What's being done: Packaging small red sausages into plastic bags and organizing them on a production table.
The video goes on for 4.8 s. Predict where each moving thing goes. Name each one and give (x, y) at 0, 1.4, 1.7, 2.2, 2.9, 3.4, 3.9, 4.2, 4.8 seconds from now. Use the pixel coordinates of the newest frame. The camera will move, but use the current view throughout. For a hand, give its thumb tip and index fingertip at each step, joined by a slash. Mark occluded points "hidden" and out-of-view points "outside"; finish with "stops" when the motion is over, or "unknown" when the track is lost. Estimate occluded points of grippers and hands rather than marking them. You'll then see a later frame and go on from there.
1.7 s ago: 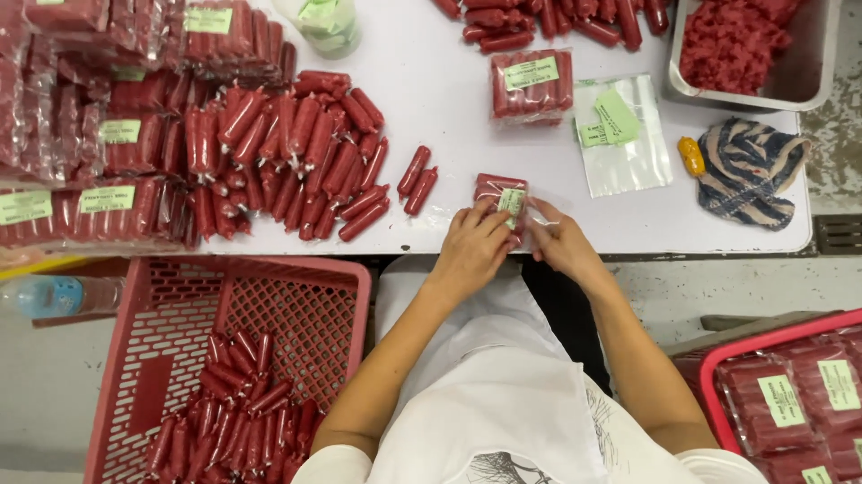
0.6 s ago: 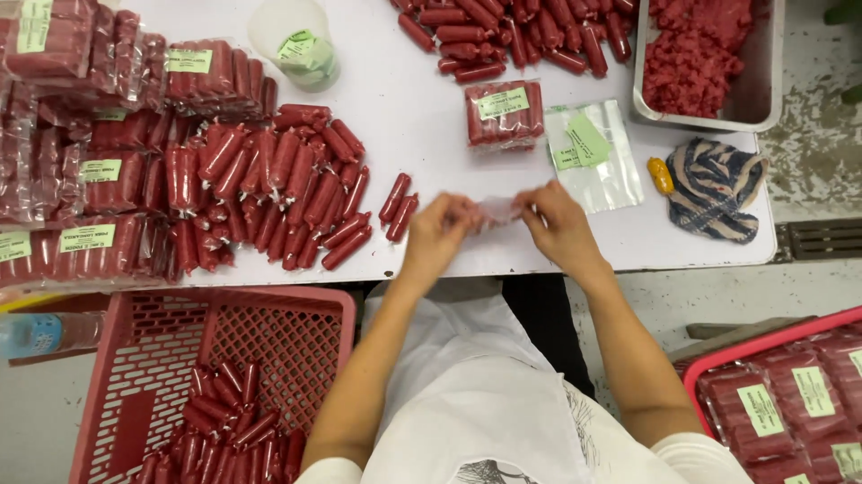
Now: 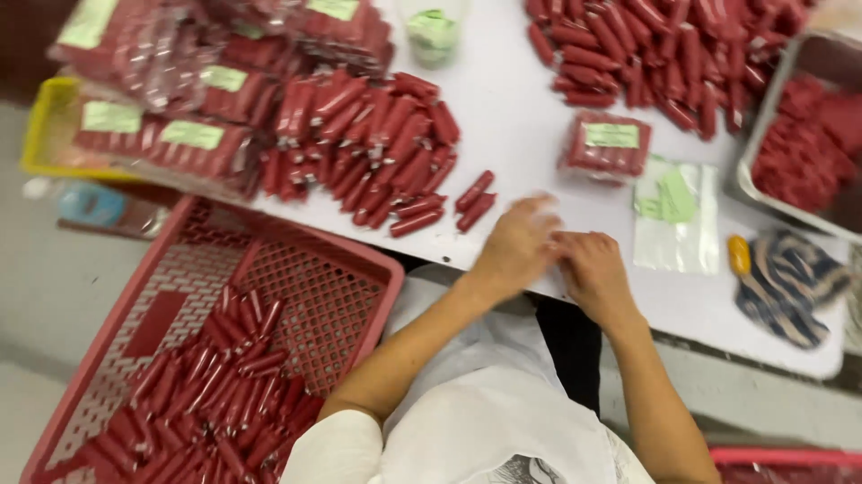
labeled sausage pack: (555, 249) (618, 137) (619, 142) (589, 108) (438, 18) (417, 27) (414, 17) (427, 19) (415, 27)
stack of sausage packs: (606, 148) (610, 153) (613, 156) (586, 125) (440, 38) (418, 48) (414, 39) (425, 40) (417, 47)
plastic cup of green labels: (432, 27) (437, 18) outside outside stops
left hand: (555, 246)/(544, 204) (476, 63)/(468, 14) (483, 37)/(494, 6) (548, 118)/(543, 106) (475, 219)/(487, 211) (403, 124)/(422, 108) (377, 52)/outside (386, 61)/outside (485, 119)/(524, 91)
right hand: (559, 258)/(555, 235) (631, 137)/(673, 117) (632, 134)/(650, 128) (587, 103)/(619, 105) (437, 21)/(451, 24) (424, 10)/(435, 18) outside/(460, 19) (459, 31)/(467, 40) (671, 266)/(671, 262)

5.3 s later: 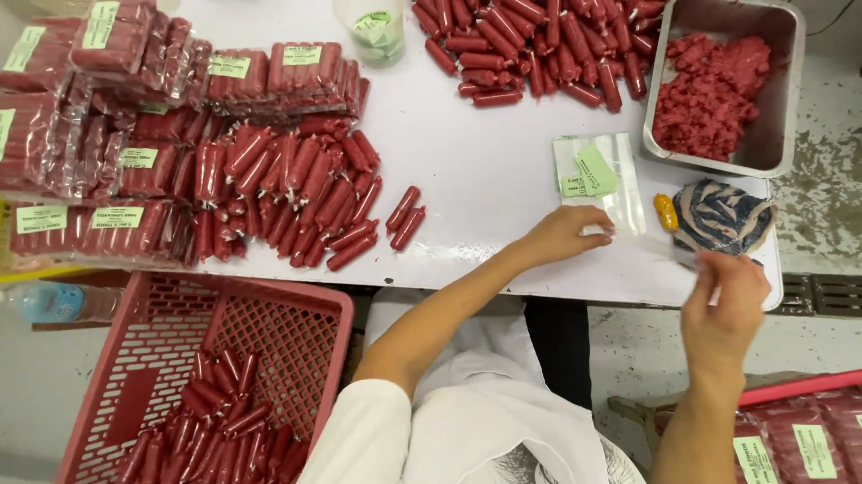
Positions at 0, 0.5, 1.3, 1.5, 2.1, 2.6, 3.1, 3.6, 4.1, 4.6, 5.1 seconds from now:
clear plastic bag: (653, 242) (452, 265) (366, 363) (367, 354) (423, 316) (425, 315) (300, 291) (293, 297) (361, 257) (457, 246) (441, 254)
handful of red sausages: hidden hidden (358, 139) (384, 164) (394, 209) (377, 182) (403, 161) (417, 162) (427, 158) (549, 248) (525, 259)
left hand: (608, 243)/(612, 232) (458, 265)/(450, 256) (362, 355)/(370, 350) (358, 347)/(366, 342) (419, 279)/(399, 253) (431, 308)/(424, 289) (322, 317)/(316, 320) (311, 325)/(310, 324) (379, 294)/(379, 297) (501, 259)/(506, 246) (493, 247)/(494, 247)
right hand: (705, 261)/(698, 253) (459, 282)/(460, 269) (360, 163)/(361, 139) (389, 181)/(377, 155) (374, 214)/(391, 193) (374, 194)/(365, 179) (393, 176)/(384, 168) (416, 141)/(406, 131) (421, 159)/(432, 137) (562, 238)/(566, 236) (527, 264)/(543, 242)

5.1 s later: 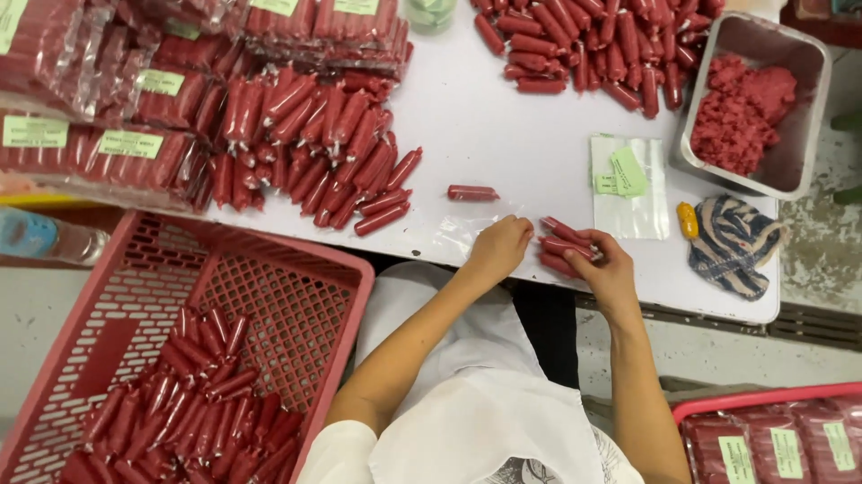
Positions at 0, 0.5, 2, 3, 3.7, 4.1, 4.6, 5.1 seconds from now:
clear plastic bag: (474, 234) (468, 239) (517, 242) (515, 235) (517, 240) (514, 240) (501, 239) (517, 235)
handful of red sausages: (564, 247) (540, 248) (512, 236) (510, 232) (502, 234) (502, 234) (494, 234) (507, 229)
small red sausage: (473, 194) (473, 194) (473, 194) (473, 194) (445, 166) (440, 161) (435, 154) (442, 158)
small red sausage: (404, 168) (404, 168) (404, 168) (404, 168) (404, 168) (409, 164) (414, 160) (419, 155)
left hand: (530, 233)/(529, 233) (514, 216)/(519, 216) (489, 238)/(489, 223) (500, 248)/(496, 219) (435, 185)/(435, 165) (415, 167)/(415, 151) (437, 184)/(441, 166) (457, 203)/(461, 192)
right hand: (567, 253)/(583, 233) (543, 269)/(556, 247) (518, 257)/(517, 243) (544, 263)/(515, 245) (605, 276)/(588, 277) (580, 276)/(560, 282) (508, 243)/(506, 220) (637, 301)/(642, 292)

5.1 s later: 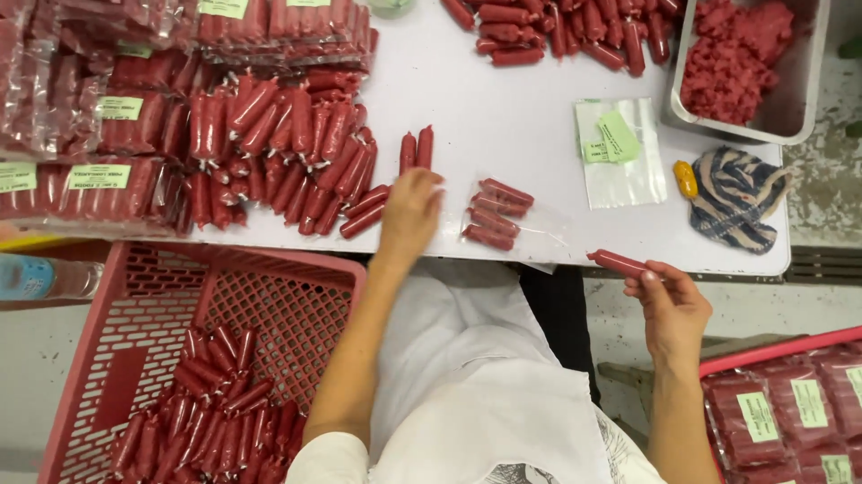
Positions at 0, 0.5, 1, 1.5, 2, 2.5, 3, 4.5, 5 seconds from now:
handful of red sausages: (497, 215) (492, 218) (489, 209) (496, 219) (492, 217) (491, 208) (494, 211) (514, 214) (508, 209)
small red sausage: (620, 263) (520, 226) hidden hidden hidden hidden hidden hidden hidden
green paper label: hidden hidden hidden hidden (612, 134) (615, 130) (625, 139) (524, 220) (530, 217)
left hand: (443, 195)/(445, 183) (474, 215)/(474, 199) (498, 234)/(493, 207) (502, 268)/(495, 253) (509, 265)/(507, 243) (515, 255)/(518, 249) (524, 265)/(524, 255) (494, 245)/(498, 226) (549, 240)/(564, 220)
right hand: (642, 273)/(646, 263) (538, 232)/(541, 220) (538, 251)/(549, 245) (534, 254)/(536, 230) (517, 253)/(520, 213) (615, 143)/(628, 134) (645, 150)/(648, 152) (514, 234)/(514, 246) (553, 289)/(566, 241)

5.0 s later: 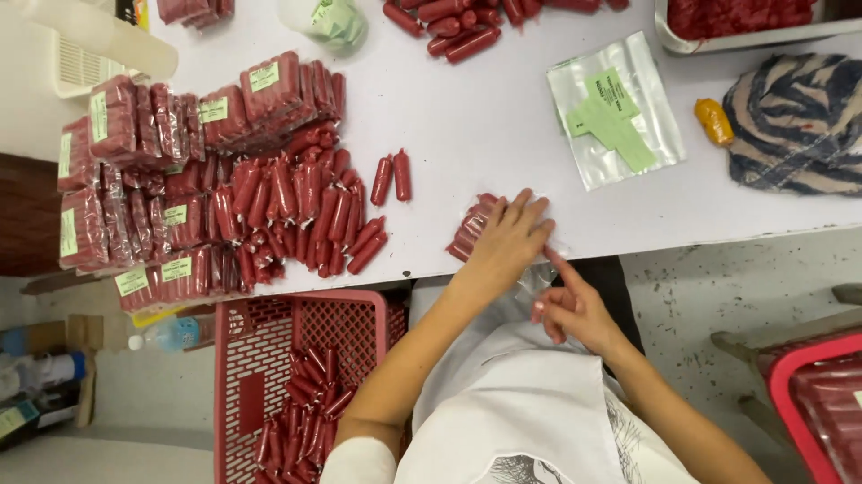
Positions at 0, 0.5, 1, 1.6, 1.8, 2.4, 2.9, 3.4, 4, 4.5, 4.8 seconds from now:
clear plastic bag: (488, 235) (496, 235) (454, 215) (460, 263) (447, 257) (465, 214) (454, 168) (439, 166) stops
handful of red sausages: (475, 229) (477, 243) (458, 226) (457, 260) (448, 263) (465, 217) (454, 168) (440, 166) stops
green paper label: (472, 246) (474, 243) (435, 236) (443, 223) (445, 219) (452, 208) (443, 159) (431, 156) stops
clear plastic bag: hidden hidden hidden hidden hidden hidden hidden (575, 199) (374, 297) (467, 263) (451, 251)
left hand: (539, 245)/(547, 222) (512, 205)/(508, 199) (442, 215)/(435, 203) (449, 271)/(450, 275) (437, 246)/(426, 240) (442, 221)/(416, 192) (484, 177)/(472, 155) (585, 225)/(563, 177) (356, 309)/(355, 298) (148, 343)/(113, 359) (149, 336)/(125, 342)
right hand: (541, 302)/(551, 246) (526, 277)/(527, 251) (453, 192)/(445, 172) (465, 268)/(461, 255) (448, 267)/(430, 258) (519, 209)/(526, 190) (615, 178)/(617, 174) (607, 192)/(578, 196) (402, 295)/(402, 291) (464, 262)/(468, 262) (452, 260)/(455, 261)

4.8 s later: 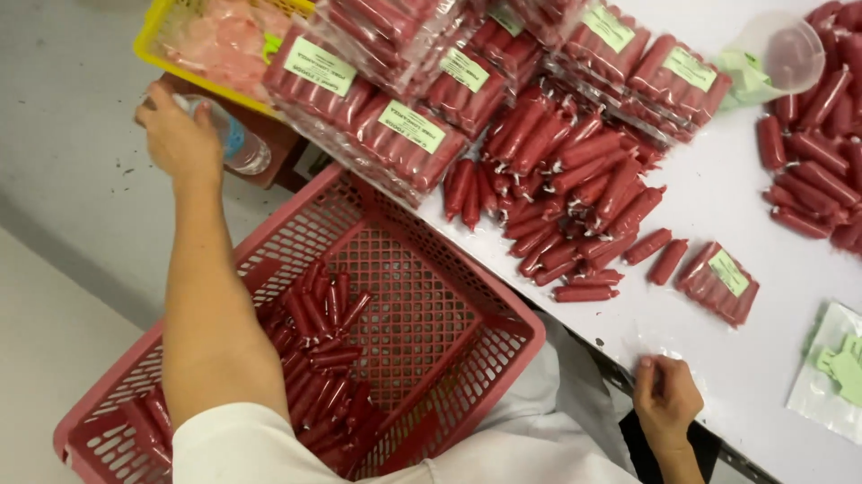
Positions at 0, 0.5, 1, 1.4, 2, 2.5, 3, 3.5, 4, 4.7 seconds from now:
small red sausage: (667, 261) (667, 261) (667, 261) (667, 261) (667, 261) (667, 261) (663, 257) (636, 264) (608, 272) (629, 268)
clear plastic bag: (656, 352) (655, 351) (707, 380) (717, 388) (755, 404) (651, 409) (560, 446) (511, 402) (510, 340) (512, 351)
water bottle with blue label: (229, 134) (187, 163) (671, 266) outside outside hidden hidden hidden hidden hidden
left hand: (202, 111)/(166, 90) (123, 117)/(95, 116) (861, 163)/outside outside (779, 413)/(755, 380) (621, 411)/(622, 391) (543, 445)/(544, 445) (552, 427)/(546, 422) (582, 330)/(580, 312) (591, 372)/(585, 366)
right hand: (651, 360)/(651, 362) (642, 354)/(645, 354) (724, 390)/(716, 392) (754, 396)/(748, 392) (778, 404)/(780, 394) (682, 406)/(676, 399) (657, 272)/(651, 264) (662, 271)/(655, 246) (589, 297)/(586, 285) (595, 303)/(593, 282)

